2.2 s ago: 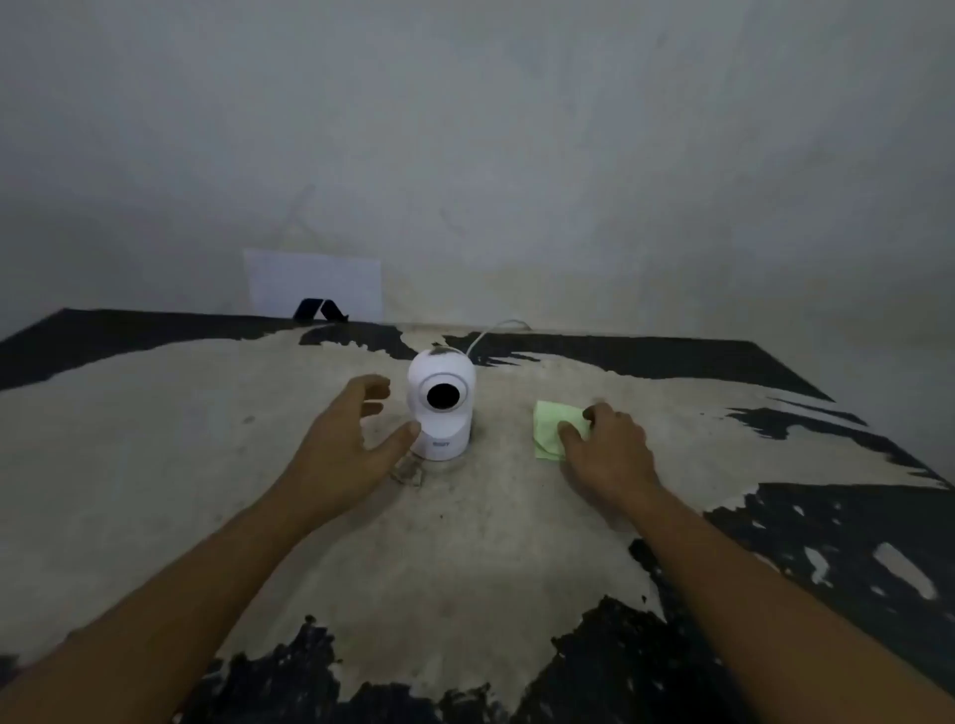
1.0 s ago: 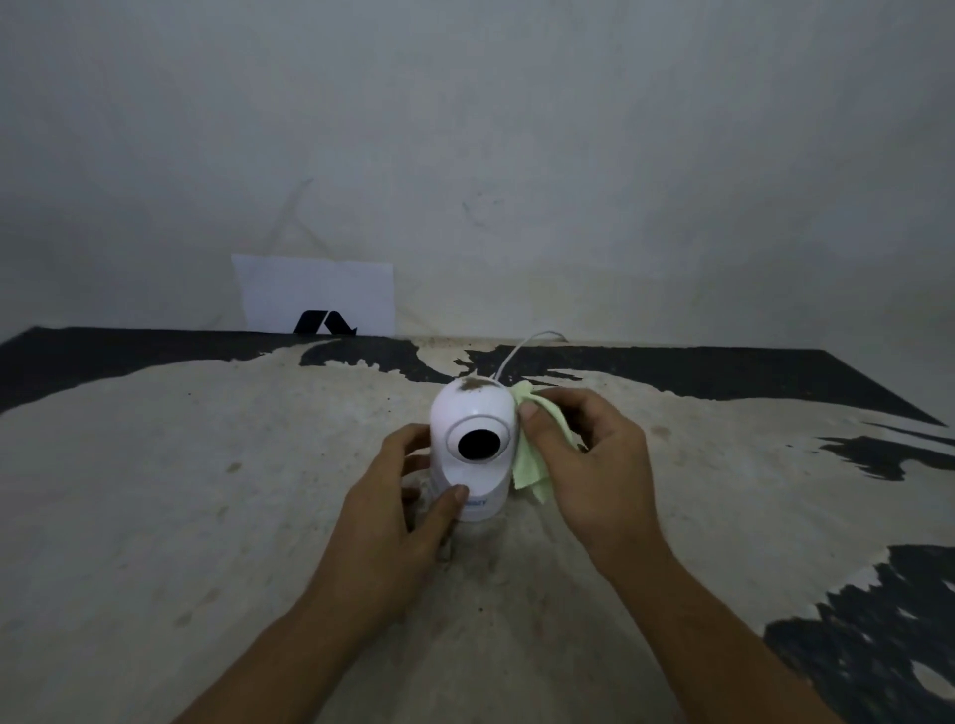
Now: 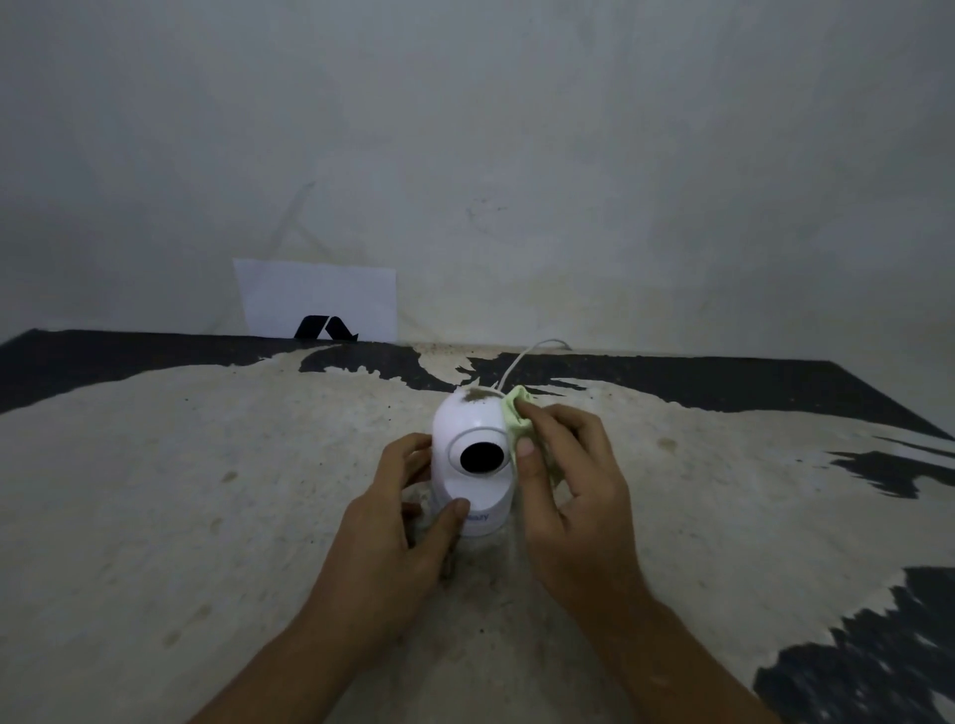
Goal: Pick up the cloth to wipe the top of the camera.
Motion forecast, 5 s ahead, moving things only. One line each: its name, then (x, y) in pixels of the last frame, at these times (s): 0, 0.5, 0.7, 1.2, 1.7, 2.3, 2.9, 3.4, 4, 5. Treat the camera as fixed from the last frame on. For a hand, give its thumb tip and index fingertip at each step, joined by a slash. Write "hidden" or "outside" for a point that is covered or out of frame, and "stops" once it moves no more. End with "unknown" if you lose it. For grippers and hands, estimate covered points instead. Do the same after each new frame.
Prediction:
light green cloth: (521, 418) (524, 407) (505, 401) (523, 404) (524, 410) (493, 417) (529, 413) (529, 396) (508, 391) (507, 388)
right hand: (532, 443)/(526, 400) (550, 431)/(536, 387) (539, 427)/(523, 385) (539, 431)/(533, 393) (545, 432)/(523, 403) (516, 448)/(501, 398) (550, 434)/(527, 398) (556, 408)/(525, 381) (536, 399)/(499, 377) (539, 396)/(489, 370)

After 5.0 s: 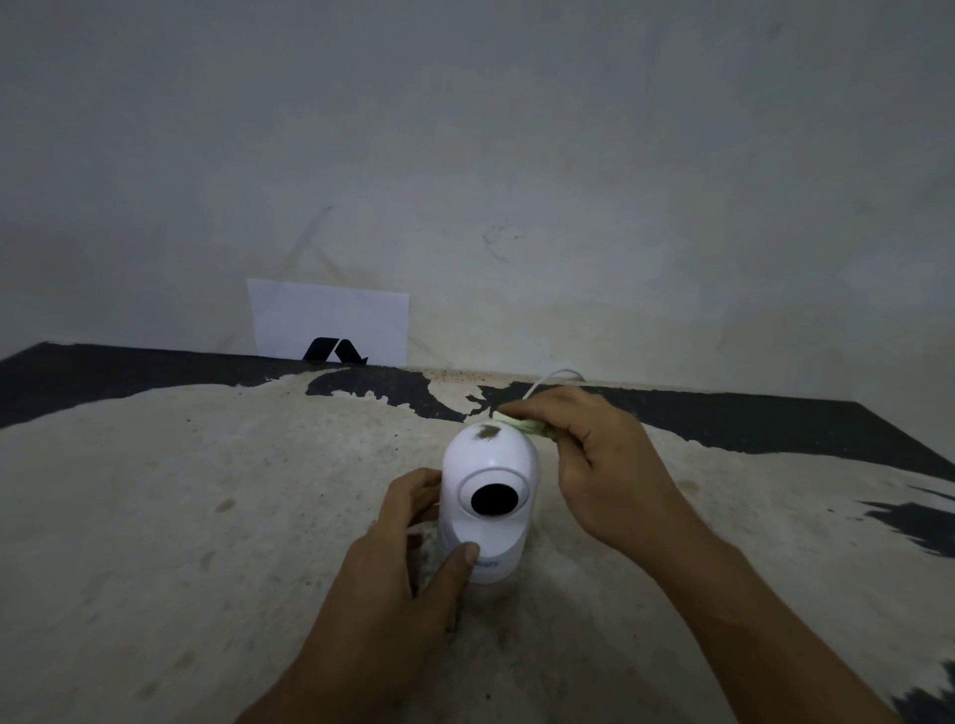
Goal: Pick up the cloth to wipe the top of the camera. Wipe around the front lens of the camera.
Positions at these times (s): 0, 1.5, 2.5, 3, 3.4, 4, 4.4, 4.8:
light green cloth: (522, 424) (529, 436) (534, 586) (531, 572) (528, 553) (533, 506) (534, 505) (516, 447)
right hand: (556, 433)/(503, 404) (552, 437)/(507, 417) (537, 529)/(532, 527) (534, 529)/(530, 527) (536, 519)/(541, 513) (540, 501)/(543, 489) (540, 500)/(538, 483) (523, 486)/(527, 434)

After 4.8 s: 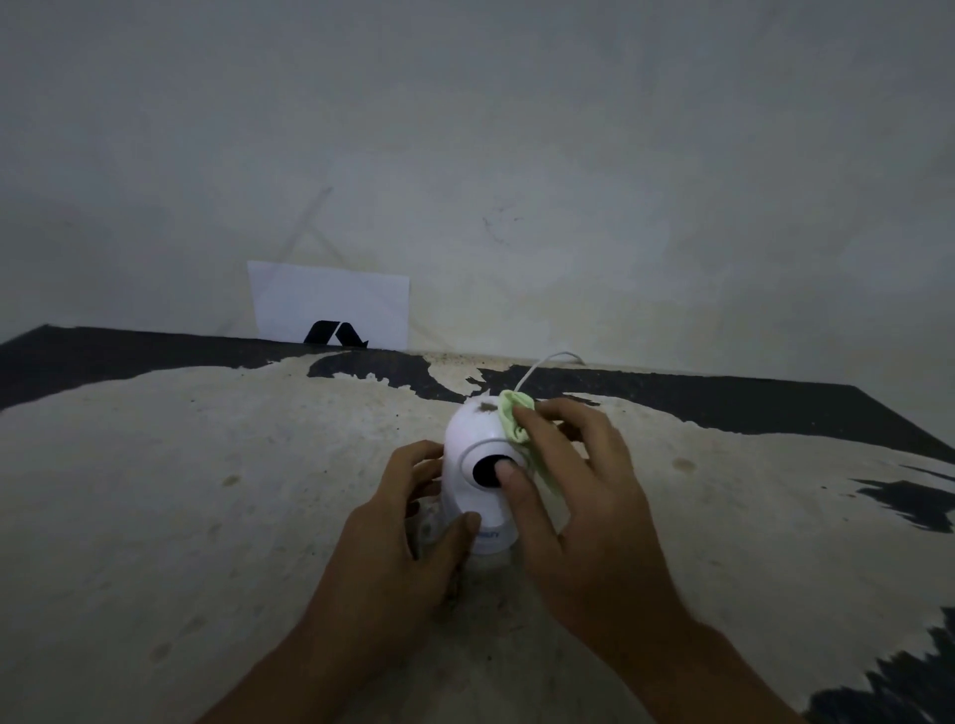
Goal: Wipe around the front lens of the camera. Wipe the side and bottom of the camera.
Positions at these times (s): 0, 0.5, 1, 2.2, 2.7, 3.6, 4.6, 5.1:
light green cloth: (516, 419) (499, 422) (441, 470) (453, 410) (543, 523) (546, 501) (459, 395) (448, 425)
left hand: (489, 523)/(459, 442) (488, 519)/(455, 435) (483, 514)/(457, 444) (490, 516)/(457, 445) (491, 517)/(463, 444) (469, 496)/(438, 441) (454, 414)/(459, 366) (445, 422)/(464, 410)
right hand: (523, 456)/(527, 407) (517, 470)/(500, 427) (480, 499)/(453, 459) (479, 465)/(451, 419) (545, 470)/(518, 441) (570, 467)/(543, 464) (493, 496)/(537, 408) (480, 502)/(529, 413)

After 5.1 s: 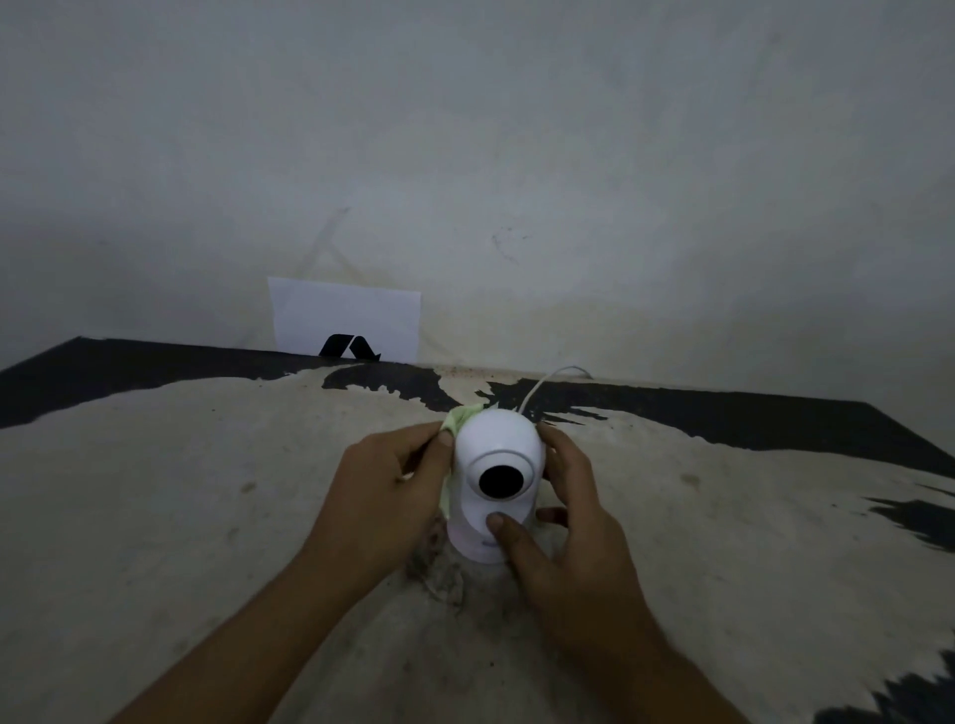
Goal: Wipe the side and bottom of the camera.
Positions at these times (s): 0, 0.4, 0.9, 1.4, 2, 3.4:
light green cloth: (455, 436) (495, 409) (462, 425) (514, 438) (490, 437) (464, 450)
left hand: (452, 433)/(470, 422) (502, 484)/(493, 396) (505, 532)/(459, 415) (524, 540)/(510, 429) (513, 562)/(484, 440) (517, 577)/(468, 451)
right hand: (485, 512)/(533, 426) (488, 513)/(530, 430) (485, 520)/(533, 445) stops

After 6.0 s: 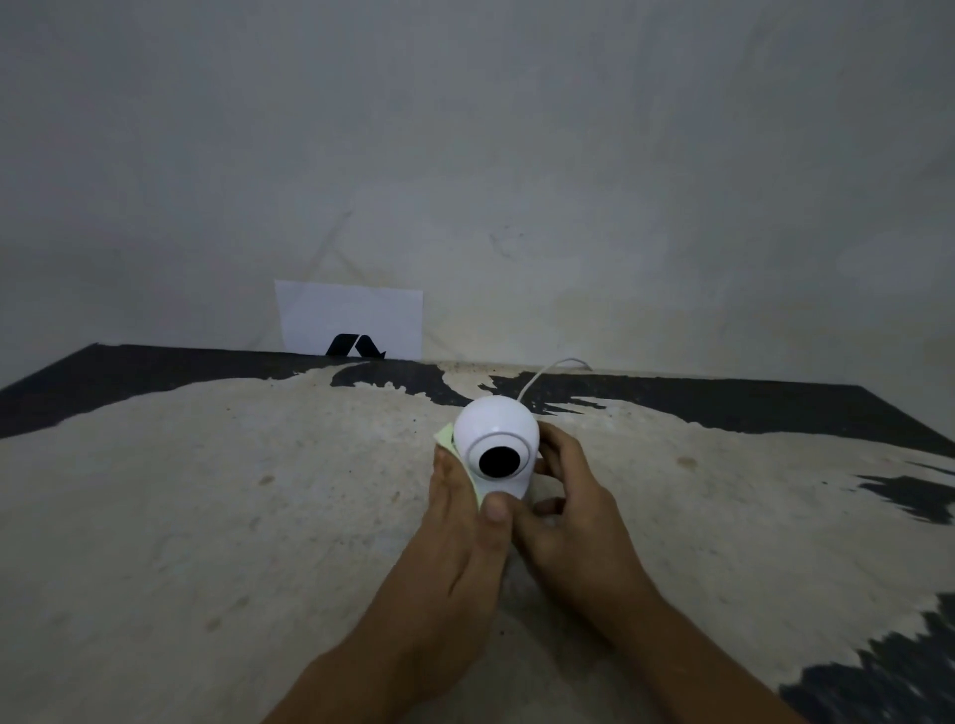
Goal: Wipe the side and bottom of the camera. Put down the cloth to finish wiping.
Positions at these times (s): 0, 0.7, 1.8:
light green cloth: (452, 449) (460, 538) (665, 522)
left hand: (503, 506)/(441, 423) (455, 530)/(476, 509) (481, 597)/(476, 540)
right hand: (484, 497)/(521, 421) (533, 487)/(549, 425) (702, 540)/(702, 510)

